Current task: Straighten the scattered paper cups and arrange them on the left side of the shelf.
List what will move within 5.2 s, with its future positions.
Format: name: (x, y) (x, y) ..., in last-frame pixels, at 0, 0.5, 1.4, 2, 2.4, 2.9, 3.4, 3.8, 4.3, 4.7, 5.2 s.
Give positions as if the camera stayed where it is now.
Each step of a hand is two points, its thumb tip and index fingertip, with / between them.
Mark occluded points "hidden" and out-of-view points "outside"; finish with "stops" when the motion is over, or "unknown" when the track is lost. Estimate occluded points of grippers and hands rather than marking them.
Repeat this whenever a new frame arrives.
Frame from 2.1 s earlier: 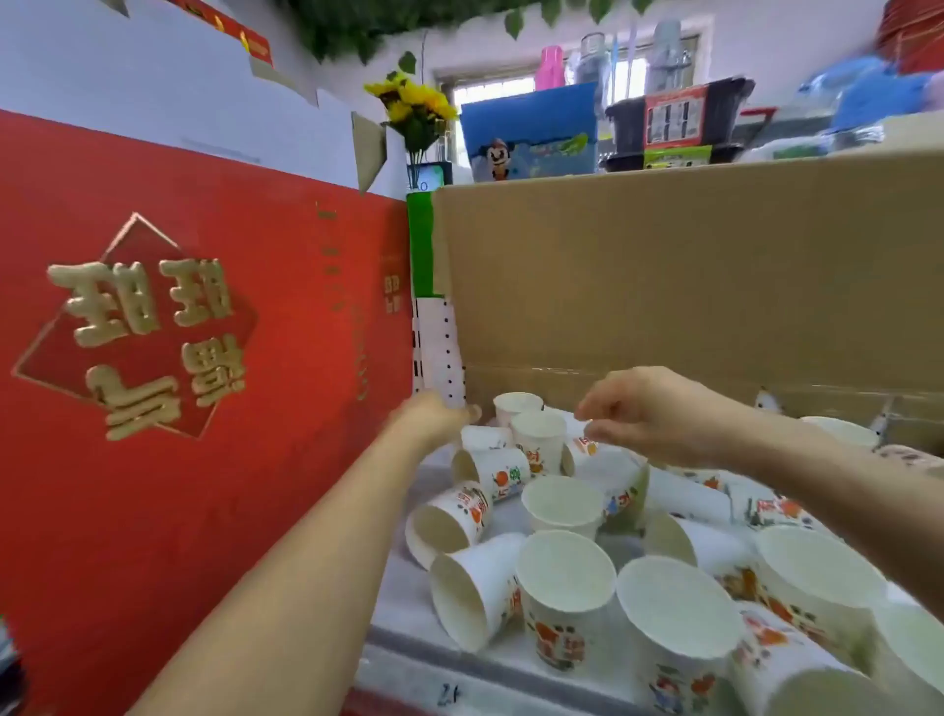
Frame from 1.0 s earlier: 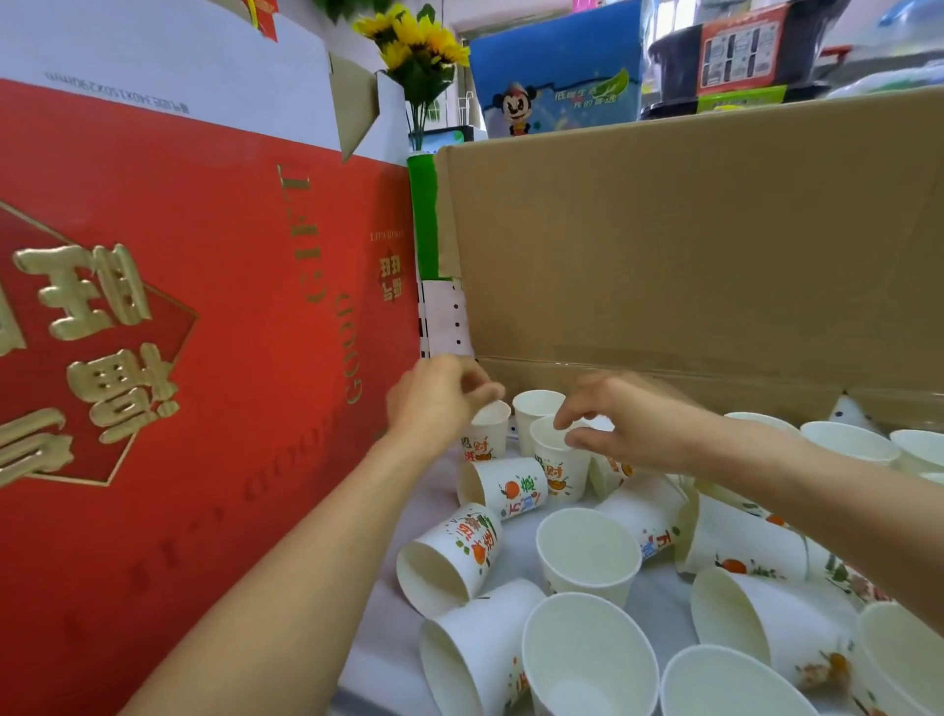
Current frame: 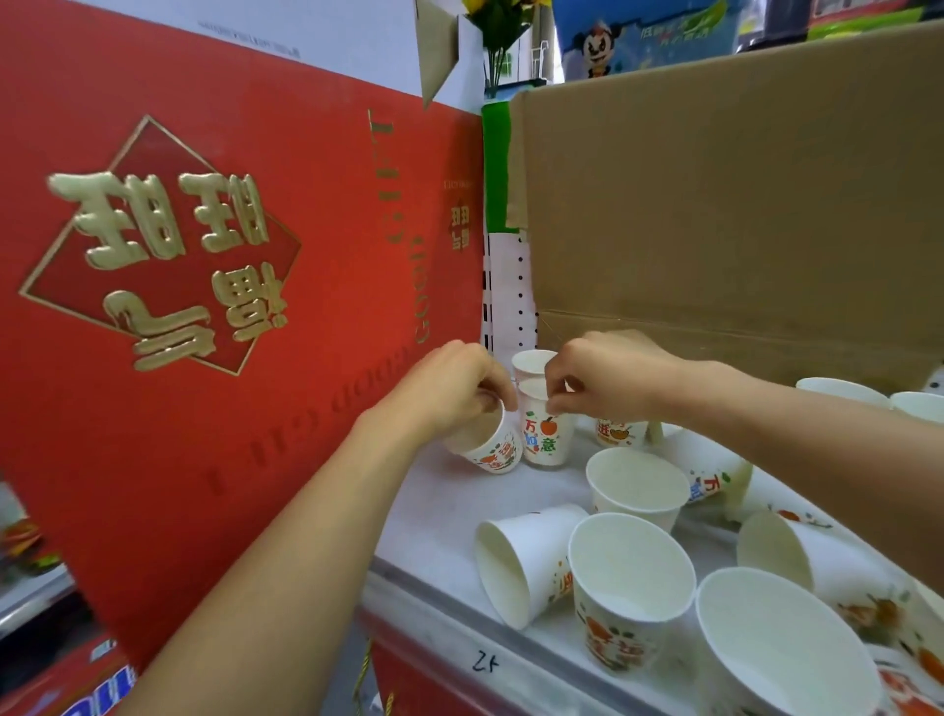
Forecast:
white printed paper cup: (547, 424) (550, 418) (554, 401) stops
white printed paper cup: (487, 435) (500, 431) (495, 419) (500, 411) stops
white printed paper cup: (528, 561) (528, 561) (528, 561) (502, 497) (478, 475) (472, 474) (458, 502) stops
white printed paper cup: (630, 590) (630, 590) (630, 590) (630, 590) (601, 571) (545, 491) (550, 494) (547, 486) (544, 490) (536, 498) (536, 498)
white printed paper cup: (637, 487) (637, 487) (637, 487) (637, 487) (629, 481) (619, 473) (610, 466) (596, 462) (588, 453) stops
white printed paper cup: (705, 465) (705, 465) (705, 465) (705, 465) (705, 465) (705, 465) (705, 465) (705, 465) (705, 465) (705, 465) (674, 472)
left hand: (485, 397)/(517, 405) (527, 424)/(498, 364) (538, 421)/(525, 366) (528, 538)/(514, 457) (493, 488)/(489, 416) (478, 494)/(505, 428) (577, 502)/(581, 461) (532, 482)/(552, 487) (563, 512)/(566, 481) (722, 426)/(747, 404) (710, 440)/(741, 432)
right hand: (543, 399)/(556, 397) (550, 402)/(556, 407) (579, 408)/(562, 392) (655, 516)/(597, 478) (569, 584)/(575, 583) (560, 498)/(556, 504) (621, 489)/(569, 417) (583, 454)/(572, 420) (629, 416)/(607, 398) (794, 443)/(745, 429) (782, 484)/(740, 472)

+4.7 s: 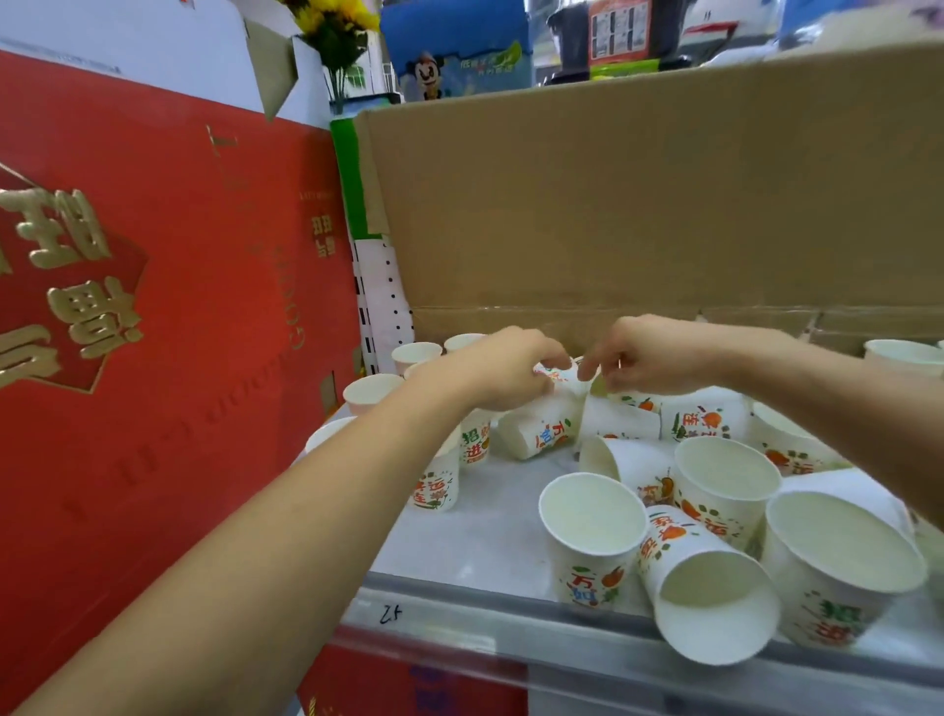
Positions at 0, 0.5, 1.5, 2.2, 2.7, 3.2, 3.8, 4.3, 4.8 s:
left hand: (555, 377)/(572, 358) (553, 392)/(575, 383) (539, 343)/(564, 341) (508, 331)/(512, 331) (466, 344)/(472, 348) (456, 338)/(466, 348) (506, 333)/(512, 334) (529, 351)/(534, 350) (568, 352)/(581, 358)
right hand: (605, 382)/(574, 379) (603, 415)/(576, 413) (648, 347)/(629, 354) (567, 356)/(554, 360) (510, 332)/(484, 337) (507, 348)/(492, 353) (538, 336)/(537, 342) (572, 325)/(555, 338) (603, 359)/(589, 357)

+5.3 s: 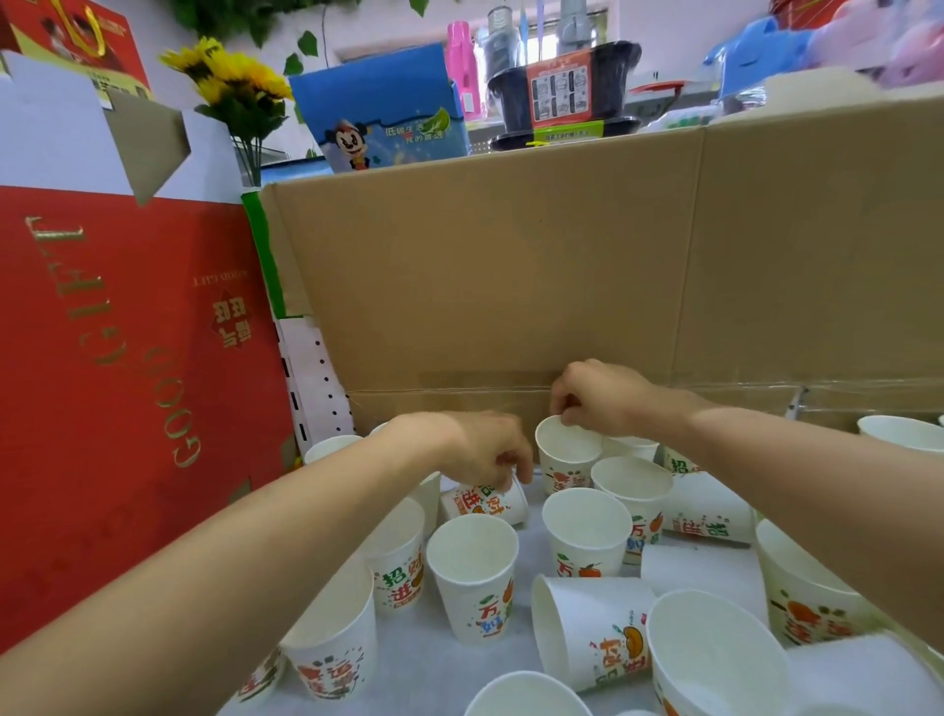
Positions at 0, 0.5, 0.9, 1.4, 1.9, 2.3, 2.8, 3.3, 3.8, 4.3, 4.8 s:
white printed paper cup: (586, 534) (586, 534) (586, 534) (588, 534) (551, 516) (548, 507) stops
white printed paper cup: (527, 697) (527, 697) (527, 697) (527, 697) (527, 697) (527, 697) (466, 696) (458, 715) outside stops
white printed paper cup: (715, 654) (715, 654) (715, 654) (715, 654) (715, 654) (715, 654) (696, 681) (703, 692) stops
white printed paper cup: (485, 499) (501, 480) (495, 486) hidden hidden hidden (485, 500) stops
left hand: (509, 479)/(529, 477) (493, 453)/(499, 450) (495, 472)/(500, 468) (579, 514)/(584, 501) (555, 526)/(558, 510) (647, 673)/(608, 646) outside/(511, 614) outside outside outside outside/(775, 645)
right hand: (569, 414)/(556, 418) (547, 433)/(542, 438) (557, 449)/(547, 448) (657, 470)/(632, 463) (670, 493)/(644, 482) (700, 670)/(641, 617) outside/(643, 631) outside/(696, 691) outside outside outside

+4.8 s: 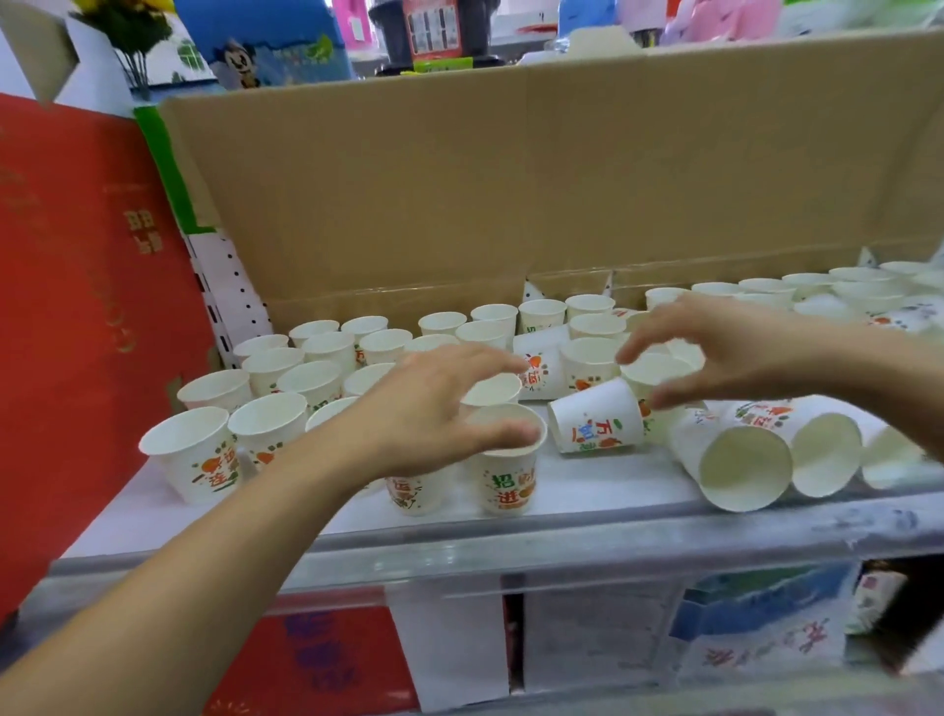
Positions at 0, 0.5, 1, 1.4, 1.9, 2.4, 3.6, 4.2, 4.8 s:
white printed paper cup: (491, 393) (491, 393) (491, 393) (491, 393) (491, 393) (491, 393) (491, 393) (514, 385) (507, 395)
white printed paper cup: (452, 399) (452, 399) (452, 399) (452, 399) (452, 399) (458, 385) (457, 377) hidden hidden
white printed paper cup: (597, 416) (592, 430) (582, 386) (549, 315) (595, 426) (608, 421) stops
white printed paper cup: (540, 369) (540, 369) (540, 369) (540, 369) (540, 369) (540, 369) (513, 365) (513, 364) (529, 376)
left hand: (541, 422)/(533, 362) (445, 338)/(457, 334) (537, 353)/(534, 318) (589, 354)/(560, 318) (431, 379)/(450, 366) (444, 355)/(449, 356) (495, 342)/(494, 343) (540, 372)/(512, 405) (552, 363)/(528, 362)
right hand: (642, 402)/(614, 366) (610, 442)/(577, 391) (599, 400)/(563, 347) (560, 329)/(554, 269) (580, 445)/(536, 381) (551, 326)/(547, 326) (541, 346)/(525, 347) (526, 335)/(542, 344) (558, 327)/(550, 330)

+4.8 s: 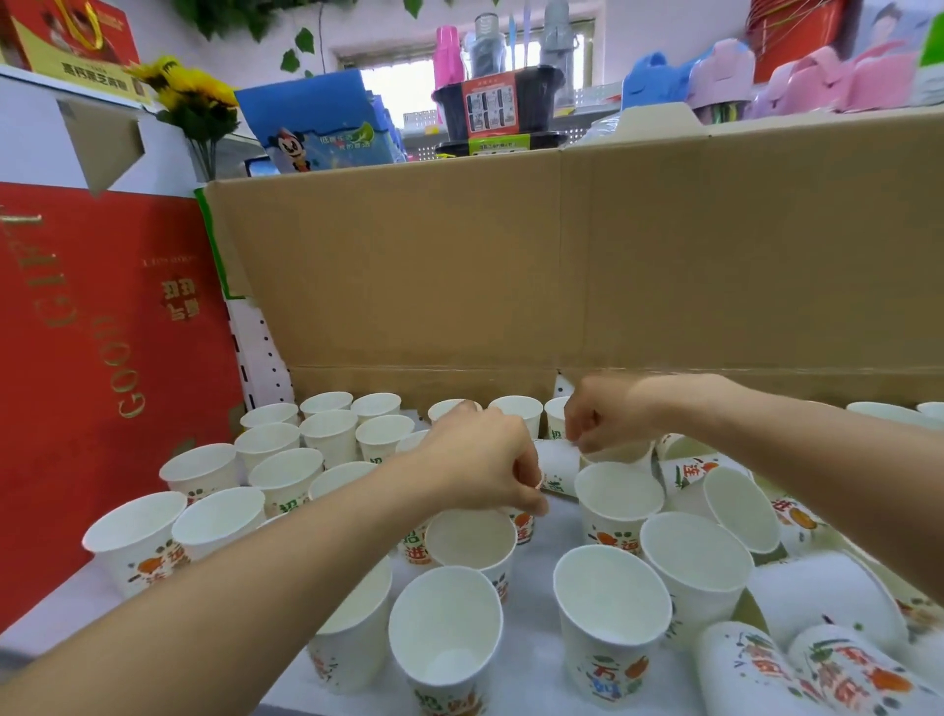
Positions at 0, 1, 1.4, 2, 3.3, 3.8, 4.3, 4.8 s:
white printed paper cup: (609, 620) (609, 620) (609, 620) (609, 620) (609, 620) (609, 620) (609, 620) (619, 637)
white printed paper cup: hidden hidden (713, 462) (713, 462) (651, 467) (639, 463) (651, 467) (651, 467)
left hand: (554, 501)/(526, 493) (519, 440)/(518, 429) (557, 467)/(558, 458) (654, 435)/(649, 439) (651, 459)/(653, 457) (634, 451)/(636, 440) (653, 448)/(649, 430) (710, 648)/(676, 569)
right hand: (580, 444)/(571, 444) (570, 423)/(593, 435) (686, 411)/(682, 421) (710, 450)/(751, 465) (693, 427)/(717, 429) (707, 387)/(718, 391) (695, 388)/(727, 405) (711, 557)/(701, 539)

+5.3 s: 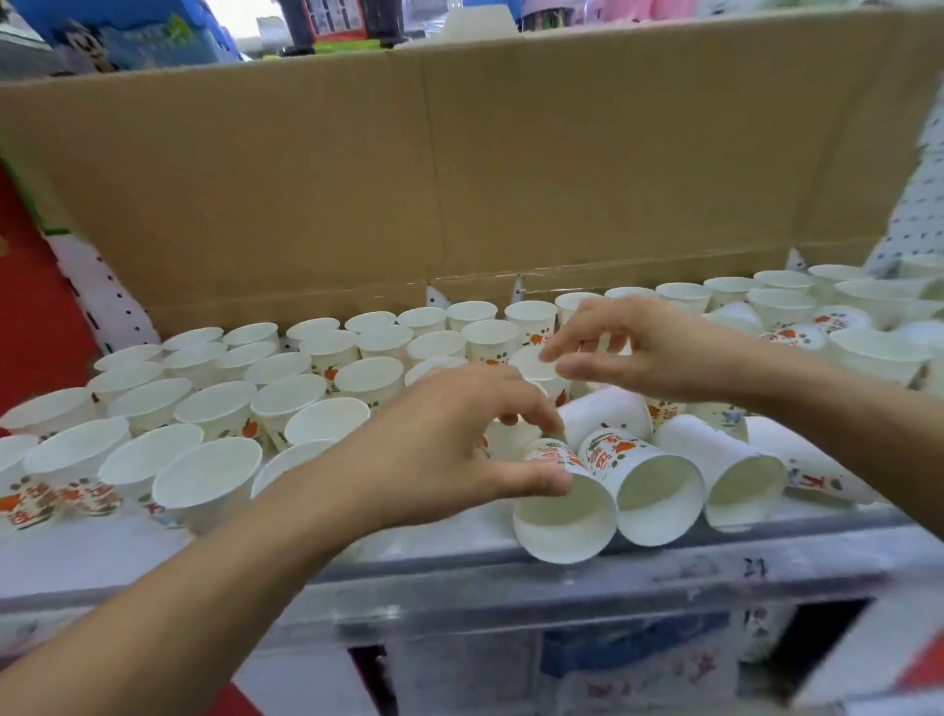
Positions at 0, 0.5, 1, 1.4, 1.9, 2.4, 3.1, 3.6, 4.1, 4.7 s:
white printed paper cup: (437, 479) (420, 495) (420, 495) (420, 495) hidden hidden hidden hidden hidden hidden
white printed paper cup: (562, 506) (524, 470) (483, 483) (467, 493) stops
white printed paper cup: (640, 484) (628, 449) (573, 472) (563, 479) stops
white printed paper cup: (720, 468) (720, 468) (720, 468) (720, 468) (698, 472) (689, 438) (743, 467) stops
white printed paper cup: hidden (599, 362) (599, 362) (599, 362) (599, 362) (599, 362) (599, 362) (599, 362) (599, 362) (558, 353)
left hand: (581, 477)/(567, 432) (513, 421)/(490, 441) (492, 424)/(464, 417) (590, 373)/(601, 378) (650, 415)/(651, 409) (613, 393)/(605, 401) (586, 353)/(616, 381) (602, 339)/(619, 335) (624, 358)/(623, 331) (569, 325)/(561, 330)
right hand: (554, 365)/(539, 363) (632, 416)/(645, 424) (570, 425)/(588, 430) (667, 380)/(673, 391) (729, 454)/(704, 431) (727, 371)/(728, 395) (705, 399)/(691, 408) (672, 320)/(670, 327) (681, 342)/(697, 346) (599, 333)/(606, 321)

